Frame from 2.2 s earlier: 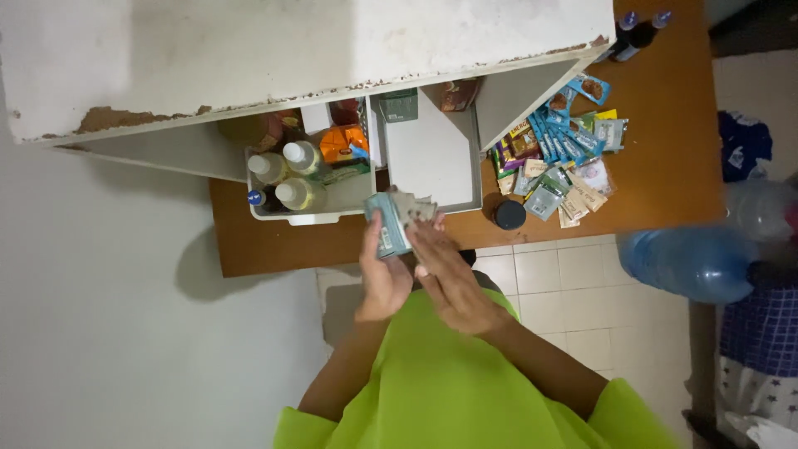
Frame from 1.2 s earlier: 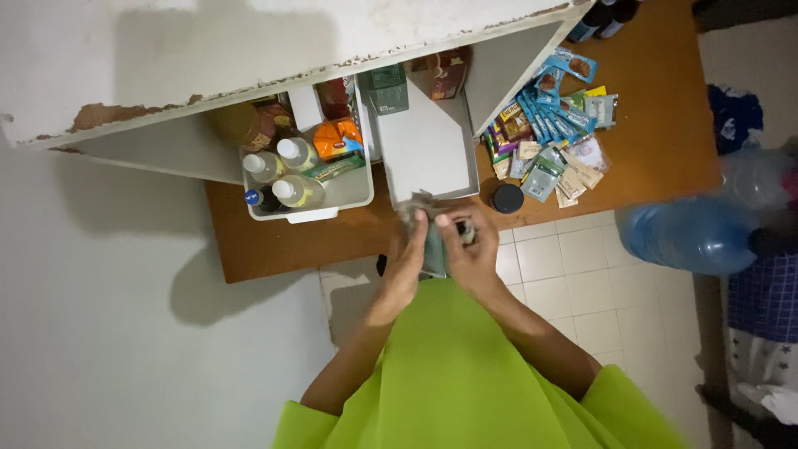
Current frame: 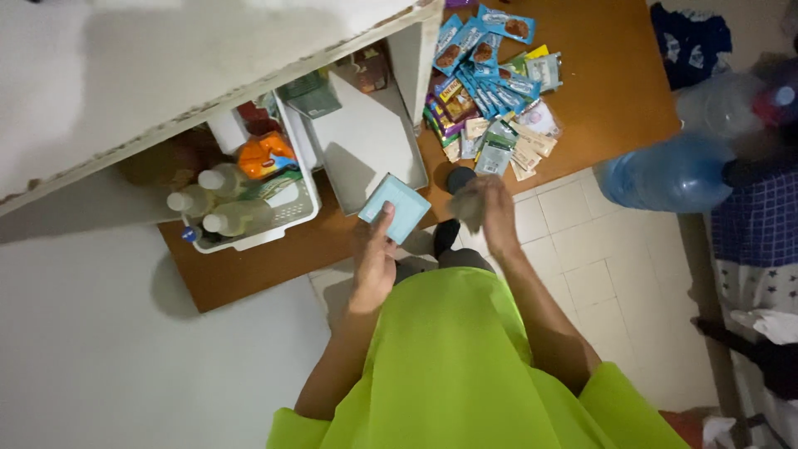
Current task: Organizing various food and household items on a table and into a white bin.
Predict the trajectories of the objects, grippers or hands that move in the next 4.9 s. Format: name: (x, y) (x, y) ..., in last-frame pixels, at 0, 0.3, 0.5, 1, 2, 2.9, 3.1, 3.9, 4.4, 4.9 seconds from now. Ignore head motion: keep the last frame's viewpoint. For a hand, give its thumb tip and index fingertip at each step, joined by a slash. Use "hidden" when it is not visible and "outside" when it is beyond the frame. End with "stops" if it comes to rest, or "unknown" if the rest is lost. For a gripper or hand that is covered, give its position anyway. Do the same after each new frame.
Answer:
light blue box: (395, 208) (411, 196) (411, 187) (378, 205) (341, 103) (341, 107) (341, 106) (338, 83) stops
grey wiping cloth: (469, 207) (487, 143) (478, 140) (472, 142) stops
left hand: (389, 214)/(387, 201) (402, 200)/(388, 191) (394, 198)/(395, 188) (365, 209)/(359, 193) (353, 208)/(351, 205) (358, 227)/(361, 227) (357, 229)/(361, 226) (356, 223)/(355, 221) (368, 226)/(358, 200) (376, 223)/(383, 215)
right hand: (485, 182)/(474, 182) (490, 156)/(495, 128) (486, 150)/(489, 126) (400, 207)/(397, 176) (348, 129)/(362, 124) (346, 127)/(356, 119) (346, 126)/(356, 118) (353, 138)/(359, 127) (428, 197)/(431, 189) (444, 193)/(480, 163)

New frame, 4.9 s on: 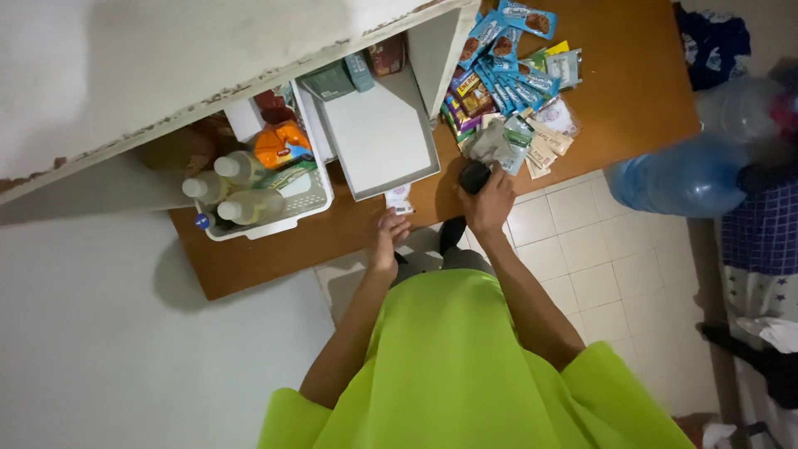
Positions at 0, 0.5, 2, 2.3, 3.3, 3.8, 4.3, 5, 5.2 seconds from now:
grey wiping cloth: (489, 142) (489, 142) (421, 205) (401, 214) (382, 221) (418, 202) (428, 202) (378, 245) (396, 227)
pink jar with black lid: (474, 177) (469, 193) (419, 224) (399, 217) (398, 240) (390, 241) (396, 242) (407, 246) (404, 235)
left hand: (387, 218)/(394, 210) (452, 198)/(434, 191) (398, 199)/(413, 185) (378, 201)/(403, 193) (377, 210)/(396, 197) (364, 245)/(378, 209) (411, 251)/(394, 215) (403, 248)/(392, 224) (389, 233)/(385, 238)
right hand: (457, 189)/(495, 160) (453, 202)/(492, 164) (421, 212)/(427, 173) (422, 222)/(412, 195) (395, 241)/(378, 225) (427, 222)/(404, 210) (436, 223)/(409, 209) (389, 238)/(369, 226) (402, 230)/(389, 225)

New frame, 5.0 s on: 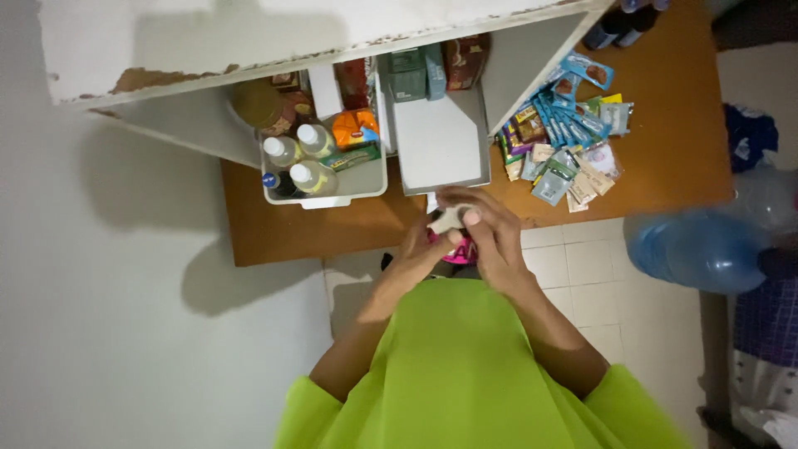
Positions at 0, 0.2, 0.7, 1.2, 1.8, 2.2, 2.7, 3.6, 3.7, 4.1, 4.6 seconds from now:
grey wiping cloth: (450, 220) (467, 208) (411, 209) (413, 216) (457, 200) (452, 202) (474, 196) (445, 215) (454, 212) (471, 206) (480, 202)
pink jar with black lid: (454, 241) (448, 232) (413, 234) (401, 195) (415, 201) (422, 212) (435, 223) (419, 211) (426, 215) (440, 214) (454, 225)
left hand: (461, 234)/(444, 216) (442, 222)/(430, 231) (397, 211)/(422, 217) (370, 192)/(424, 193) (384, 197)/(406, 188) (425, 217)/(407, 188) (463, 243)/(419, 193) (401, 217)/(411, 191) (403, 218)/(417, 189) (454, 231)/(439, 193) (478, 247)/(446, 199)
right hand: (468, 211)/(446, 199) (480, 207)/(462, 204) (415, 228)/(399, 201) (421, 248)/(405, 233) (463, 213)/(462, 198) (450, 207)/(435, 183) (474, 198)/(466, 186) (422, 239)/(448, 190) (420, 242)/(447, 192) (429, 237)/(464, 185) (482, 201)/(456, 204)

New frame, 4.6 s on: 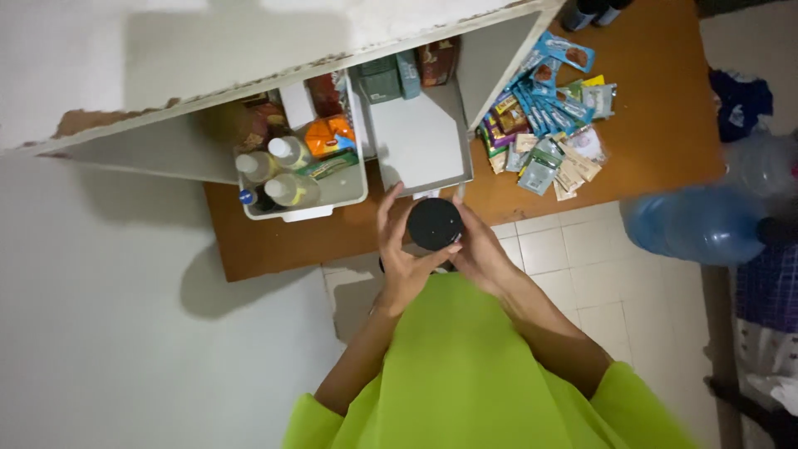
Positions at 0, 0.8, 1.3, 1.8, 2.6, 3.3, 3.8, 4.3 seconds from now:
grey wiping cloth: (459, 198) (492, 183) stops
pink jar with black lid: (434, 224) (419, 210) (426, 194) (393, 161) (395, 168) stops
white sachet with round logo: (426, 195) (426, 195) (426, 195) (426, 195) (426, 195) (428, 210) (446, 222) (474, 221)
left hand: (459, 246)/(422, 200) (441, 220)/(411, 194) (442, 213)/(401, 183) (396, 209)/(392, 197) (399, 212)/(392, 196) (429, 228)/(413, 201) (430, 226)/(422, 211) (463, 213)/(466, 212)
right hand: (460, 198)/(435, 203) (498, 203)/(504, 171) (428, 212)/(436, 170) (396, 180)/(400, 139) (419, 167)/(424, 143) (437, 213)/(442, 209) (445, 229)/(449, 231) (486, 238)/(491, 228)

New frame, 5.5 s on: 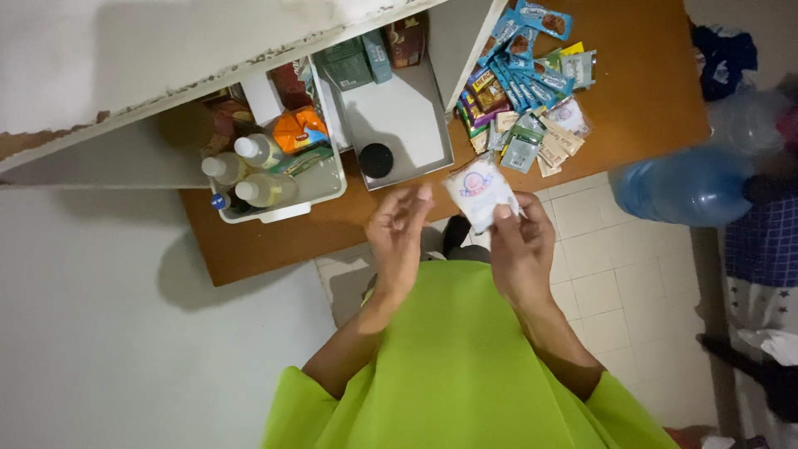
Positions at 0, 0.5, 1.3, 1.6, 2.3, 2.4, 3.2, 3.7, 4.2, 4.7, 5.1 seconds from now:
white sachet with round logo: (481, 193) (460, 207) (526, 128) (516, 68) outside stops
blue cookie packet: (544, 20) (544, 20) (544, 20) (544, 20) (544, 20) (544, 20) (533, 21) outside (499, 157) (447, 210) (424, 218)
left hand: (424, 197)/(425, 189) (445, 202)/(453, 189) (486, 168)/(484, 162) (504, 172)/(503, 170) (508, 154)/(508, 154) (512, 152)/(511, 149) (529, 123)/(527, 116) (520, 130)/(518, 123) (491, 153)/(487, 146) (415, 193)/(421, 194) (379, 210)/(395, 178)
right hand: (499, 209)/(498, 201) (481, 220)/(479, 215) (548, 125)/(544, 130) (536, 59)/(538, 61) (539, 81)/(537, 77) (548, 84)/(547, 76) (548, 41)/(554, 17) (569, 19)/outside (507, 176)/(530, 153) (473, 227)/(474, 220) (460, 240)/(464, 233)

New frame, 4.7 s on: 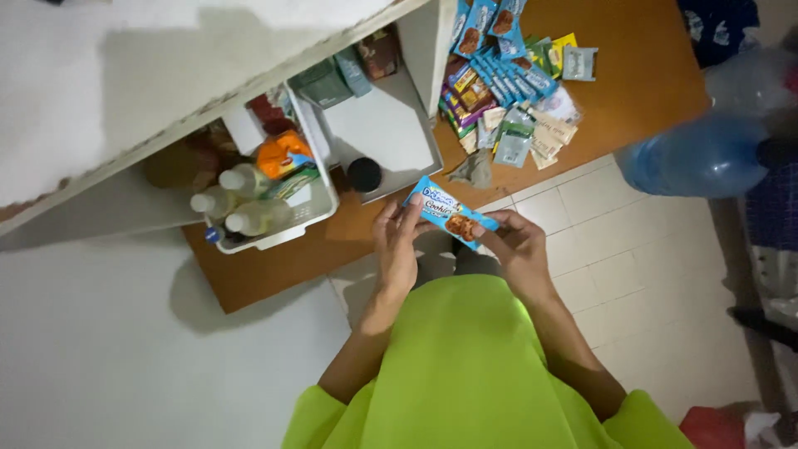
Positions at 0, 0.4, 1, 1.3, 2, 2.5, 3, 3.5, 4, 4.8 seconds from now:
blue cookie packet: (451, 213) (427, 227) (421, 229) (442, 221) (609, 25) outside stops
blue cookie packet: (506, 17) (506, 17) (506, 17) (506, 17) (506, 17) (506, 17) (531, 2) (559, 120) (451, 212) (440, 222)
left hand: (415, 202)/(422, 201) (378, 227)/(393, 192) (391, 240)/(371, 186) (422, 229)/(405, 172) (520, 146)/(513, 129) (525, 129)/(522, 116) (518, 128)/(514, 118) (498, 148)/(483, 120) (414, 199)/(414, 183) (405, 245)/(409, 214)
right hand: (477, 230)/(479, 222) (463, 250)/(466, 244) (494, 267)/(475, 243) (486, 225)/(498, 198) (631, 21)/(627, 30) outside (528, 36)/(527, 5) (581, 120)/(595, 97) (468, 232)/(479, 208) (456, 226)/(447, 238)

